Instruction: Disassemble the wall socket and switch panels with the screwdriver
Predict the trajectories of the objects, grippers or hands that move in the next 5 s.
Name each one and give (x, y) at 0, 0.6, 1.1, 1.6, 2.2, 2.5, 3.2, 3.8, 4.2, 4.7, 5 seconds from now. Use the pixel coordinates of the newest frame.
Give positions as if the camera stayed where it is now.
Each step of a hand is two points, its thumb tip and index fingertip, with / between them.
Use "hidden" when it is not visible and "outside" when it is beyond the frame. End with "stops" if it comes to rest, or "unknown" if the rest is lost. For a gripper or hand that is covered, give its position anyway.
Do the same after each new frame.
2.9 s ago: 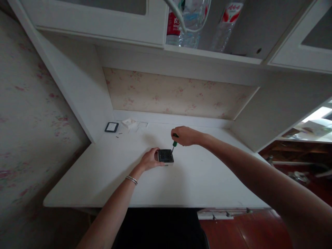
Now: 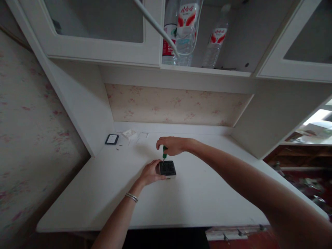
right hand: (164, 154)/(157, 150) (163, 148)/(159, 147) (164, 156)/(157, 149) (161, 148)/(159, 147) (159, 148)/(161, 148) (162, 150)/(160, 148) (161, 150)/(159, 149) (161, 151)/(161, 148) (161, 150)/(160, 148) (168, 153)/(160, 152) (176, 149)/(170, 147)

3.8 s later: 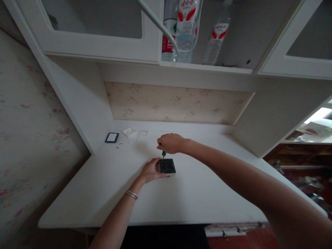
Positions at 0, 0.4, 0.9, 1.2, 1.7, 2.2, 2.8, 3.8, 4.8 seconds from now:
green-handled screwdriver: (164, 154) (164, 154) (163, 153) (169, 149) (191, 152) (188, 168) stops
left hand: (166, 176)/(162, 159) (166, 176)/(162, 158) (166, 176)/(162, 158) (166, 174)/(164, 159) (166, 175)/(167, 160) (166, 174)/(165, 160) (166, 174)/(166, 161) (165, 173)/(166, 161) (165, 159)/(166, 158)
right hand: (160, 149)/(161, 146) (161, 148)/(160, 146) (167, 151)/(159, 150) (175, 147)/(170, 145) (199, 154)/(197, 150) (195, 174)/(193, 170) (195, 175)/(193, 170) (195, 175)/(193, 170) (182, 166)/(179, 163)

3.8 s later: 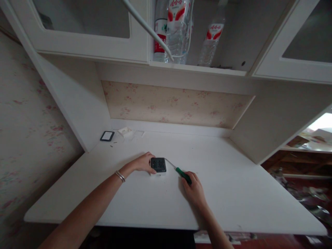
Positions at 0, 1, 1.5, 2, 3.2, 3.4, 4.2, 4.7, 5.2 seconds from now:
dark square socket panel: (158, 165) (160, 166) (159, 162) (158, 160) (152, 164) (151, 164) (151, 165) (150, 164) (154, 164)
left hand: (154, 175)/(156, 162) (156, 160)/(157, 160) (155, 157)/(157, 156) (152, 156)/(154, 153) (146, 164)/(144, 158) (146, 163)/(146, 161) (148, 167)/(148, 166) (147, 166)/(147, 165) (138, 151)/(138, 151)
right hand: (185, 179)/(184, 173) (171, 168)/(169, 165) (167, 165)/(165, 164) (167, 163)/(166, 164) (160, 164)/(160, 158) (159, 164)/(158, 160) (157, 163)/(156, 163) (156, 162)/(155, 163) (161, 162)/(160, 163)

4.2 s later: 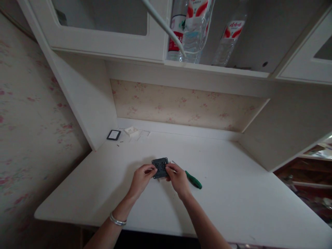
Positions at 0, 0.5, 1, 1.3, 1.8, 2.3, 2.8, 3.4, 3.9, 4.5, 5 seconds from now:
dark square socket panel: (160, 168) (160, 167) (164, 167) (168, 169) (160, 161) (150, 163) (136, 165) (144, 155) (151, 136) (149, 133) (149, 133)
white plastic back box: (161, 179) (161, 179) (161, 179) (161, 179) (161, 179) (161, 179) (161, 179) (161, 179) (165, 170) (157, 153) (153, 140)
left hand: (157, 170)/(156, 168) (157, 168)/(156, 168) (145, 152)/(146, 151) (145, 147)/(144, 147) (156, 163)/(157, 168) (147, 165)/(148, 165) (132, 169)/(132, 170) (142, 158)/(141, 158) (151, 137)/(152, 138) (137, 162)/(137, 161) (137, 167)/(137, 168)
right hand: (167, 167)/(165, 166) (166, 165)/(164, 166) (171, 165)/(170, 166) (175, 166)/(173, 168) (167, 159)/(165, 159) (157, 162)/(154, 161) (153, 151)/(151, 152) (163, 153)/(161, 153) (170, 181)/(167, 176) (159, 157)/(160, 160) (158, 146)/(159, 141)

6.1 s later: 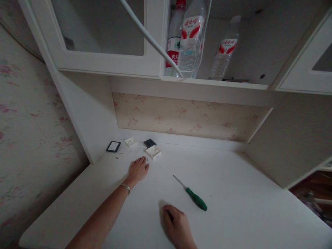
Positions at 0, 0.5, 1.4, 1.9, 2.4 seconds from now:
green-handled screwdriver: (189, 192) (189, 192) (148, 203) (111, 188) hidden
left hand: (148, 165)/(147, 159) (143, 178)/(143, 172) (147, 215)/(149, 209) (106, 205)/(109, 195) unknown
right hand: (166, 211)/(161, 212) (182, 216)/(178, 209) (147, 229)/(145, 210) (165, 234)/(161, 219) (178, 225)/(175, 228)

